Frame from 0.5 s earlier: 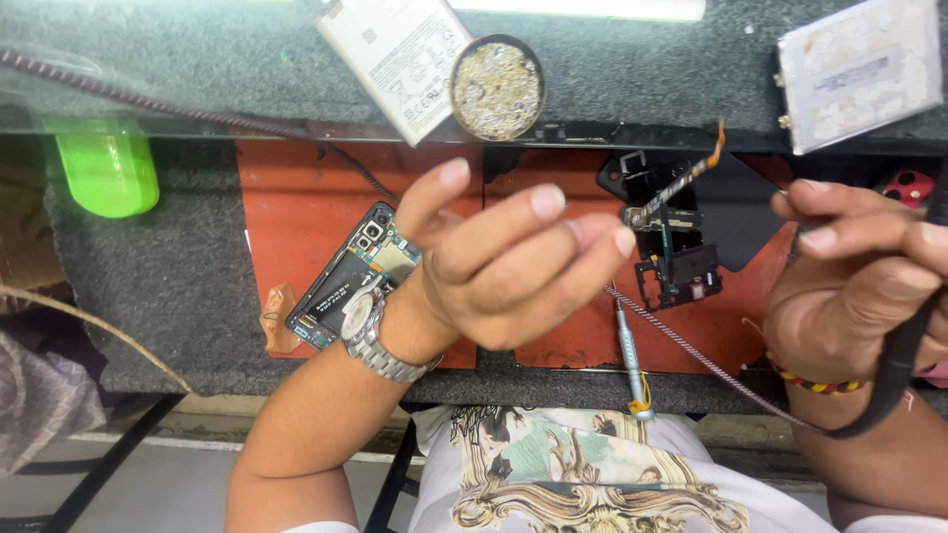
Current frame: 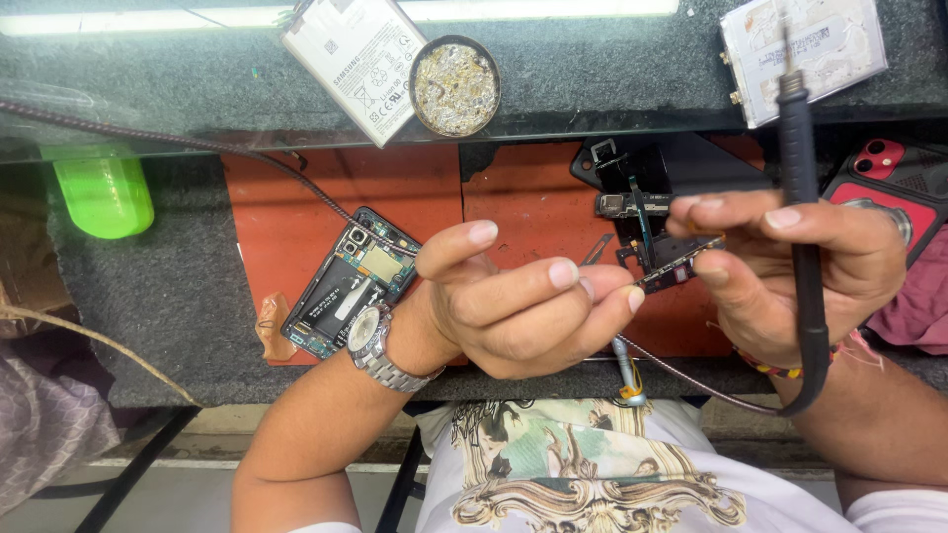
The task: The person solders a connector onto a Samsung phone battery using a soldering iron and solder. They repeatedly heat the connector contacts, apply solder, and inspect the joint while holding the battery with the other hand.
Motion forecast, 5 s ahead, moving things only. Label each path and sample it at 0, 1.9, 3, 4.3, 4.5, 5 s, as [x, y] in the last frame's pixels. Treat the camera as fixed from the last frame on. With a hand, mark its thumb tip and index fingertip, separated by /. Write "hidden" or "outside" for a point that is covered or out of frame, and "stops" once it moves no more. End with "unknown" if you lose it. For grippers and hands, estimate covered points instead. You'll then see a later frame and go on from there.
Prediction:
black soldering iron: [800, 185] outside [776, 181] [923, 167] [880, 119] [853, 123]
silver Samsung battery with orange mark: [803, 56] hidden [614, 236] [590, 214] [596, 220] [599, 267]
thin battery connector strip with orange flex: [677, 266] [885, 77] [748, 61] [748, 61] [748, 61] [712, 122]
right hand: [716, 260]/[780, 212] [945, 119]/outside [699, 241]/[758, 213] [824, 135]/[888, 109] [796, 125]/[850, 87] [742, 152]/[801, 139]

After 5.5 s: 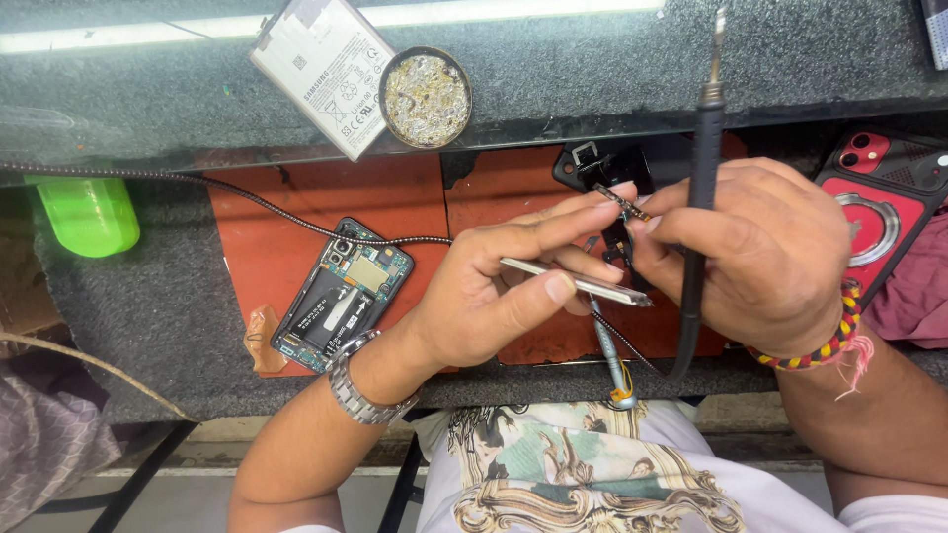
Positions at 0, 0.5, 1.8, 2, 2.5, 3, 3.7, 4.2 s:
black soldering iron: [704, 178] [724, 167] [789, 122] [808, 160] [731, 191] outside [860, 111] [833, 149]
silver Samsung battery with orange mark: [578, 281] [582, 275] [563, 237] [583, 263] [597, 244] [600, 145] [615, 109] [619, 101]
thin battery connector strip with orange flex: [622, 203] [629, 159] [676, 94] stops
left hand: [563, 279]/[600, 215] [572, 272]/[609, 205] [562, 273]/[578, 224] [589, 325]/[598, 266] [609, 296]/[624, 241] [600, 215]/[603, 122] [616, 192]/[630, 107] [623, 183]/[639, 94]
right hand: [627, 226]/[665, 214] [647, 198]/[693, 192] [693, 162]/[739, 152] [690, 220]/[743, 201] [667, 253]/[729, 222] [836, 218]/[876, 173] [859, 162]/[871, 136] [814, 183]/[857, 155]

